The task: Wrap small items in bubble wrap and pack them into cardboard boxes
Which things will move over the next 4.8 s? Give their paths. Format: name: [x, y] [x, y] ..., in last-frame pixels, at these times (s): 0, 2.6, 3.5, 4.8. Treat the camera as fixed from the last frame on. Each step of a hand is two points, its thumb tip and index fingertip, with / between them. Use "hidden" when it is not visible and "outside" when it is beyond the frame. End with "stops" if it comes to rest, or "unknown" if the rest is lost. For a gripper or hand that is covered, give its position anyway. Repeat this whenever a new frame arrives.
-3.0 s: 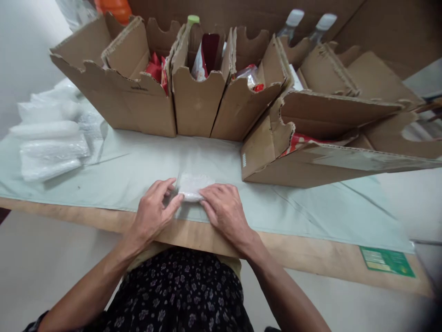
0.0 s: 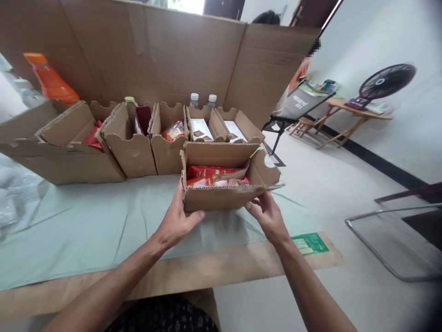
cardboard box with red snack packets: [224, 179] [286, 219] [271, 147] [259, 144]
cardboard box with white carton: [238, 127] [238, 127] [238, 127] [304, 245]
left hand: [205, 208]/[192, 174] [230, 245]/[234, 216] [219, 245]/[228, 229] [236, 239]/[228, 199]
right hand: [244, 199]/[247, 186] [291, 254]/[282, 242] [265, 165]/[265, 161] [304, 291]/[317, 270]

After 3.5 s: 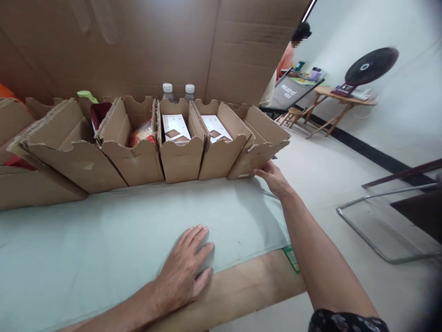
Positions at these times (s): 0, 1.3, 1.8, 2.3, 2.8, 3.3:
cardboard box with red snack packets: [260, 144] [244, 142] stops
cardboard box with white carton: [220, 140] [304, 277] [146, 181] [130, 183] stops
bubble wrap strip: hidden hidden hidden outside outside [108, 273]
left hand: [203, 268]/[214, 248] [218, 273]/[208, 215] [108, 228]/[96, 195] outside outside [73, 288]/[102, 245]
right hand: [254, 166]/[253, 161] [306, 328]/[319, 294] [175, 210]/[187, 196] unknown

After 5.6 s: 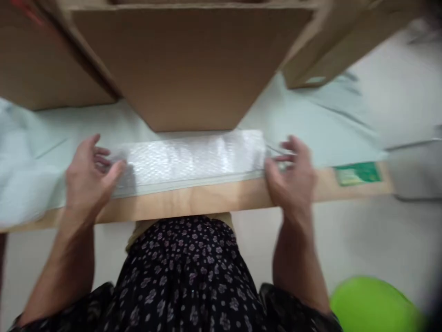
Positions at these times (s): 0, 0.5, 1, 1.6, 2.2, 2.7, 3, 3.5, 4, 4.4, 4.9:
bubble wrap strip: [190, 160] [196, 160] [203, 159] [198, 174] [147, 185] [136, 164] [136, 162] [133, 167] [130, 167] [127, 163] [140, 166]
left hand: [119, 160]/[99, 134] [166, 173]/[169, 160] [132, 166]/[121, 157] [134, 160]/[130, 160] [120, 124]/[114, 101] [132, 194]/[123, 169] [132, 189]/[118, 164] [133, 191]/[133, 178] [131, 200]/[129, 191] [126, 186]/[121, 171] [123, 172]/[116, 158]
right hand: [270, 161]/[288, 136] [215, 166]/[210, 153] unknown

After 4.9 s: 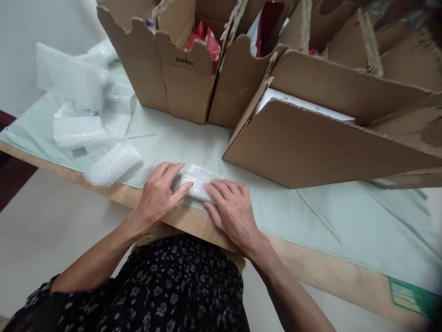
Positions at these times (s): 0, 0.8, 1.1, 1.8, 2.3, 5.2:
cardboard box with white carton: [321, 125] [321, 125] [325, 134] [327, 134] [326, 135] [432, 250]
bubble wrap strip: [200, 183] [315, 231] outside [388, 139] hidden hidden
left hand: [186, 181]/[184, 167] [286, 203]/[327, 141] [324, 143]/[365, 130] [313, 139]/[352, 130] [325, 139]/[354, 128] [327, 204]/[328, 172]
right hand: [208, 198]/[204, 186] [336, 245]/[324, 234] outside [388, 126]/[377, 130] [370, 130]/[357, 134] [397, 285]/[408, 267]

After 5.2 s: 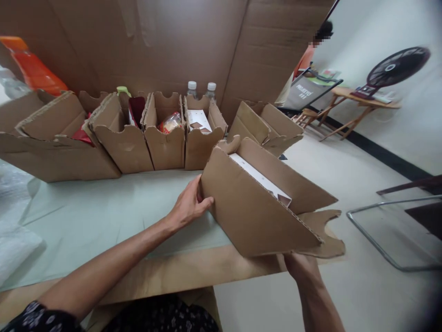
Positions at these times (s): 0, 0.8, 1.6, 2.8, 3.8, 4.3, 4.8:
cardboard box with white carton: [262, 201] [261, 167] [238, 135] stops
cardboard box with white carton: [203, 134] [203, 134] [203, 134] [254, 222] [150, 163] [153, 163] hidden
left hand: [211, 199]/[207, 177] [235, 221]/[230, 184] [228, 219]/[232, 193] [195, 237]/[189, 204] [130, 203]/[120, 185] [124, 200]/[112, 180] unknown
right hand: [269, 234]/[274, 217] [251, 207]/[262, 202] [239, 168]/[245, 172] [280, 285]/[284, 256] [157, 184]/[172, 162] [173, 163]/[176, 145] [185, 211]/[190, 194]

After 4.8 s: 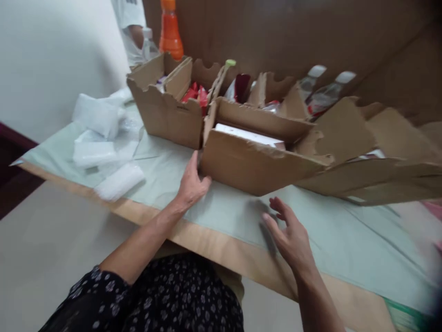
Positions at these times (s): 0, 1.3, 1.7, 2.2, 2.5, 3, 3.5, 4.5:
bubble wrap strip: [119, 182] [212, 202] [214, 204] [220, 212] [222, 213] [217, 213] [220, 227] [175, 183]
right hand: [263, 213]/[268, 197] [236, 237]/[245, 218] [260, 221]/[251, 216] [286, 248]/[296, 243] [248, 230]/[249, 210] [299, 244]/[299, 231] [270, 235]/[270, 236] [197, 214]/[195, 197]

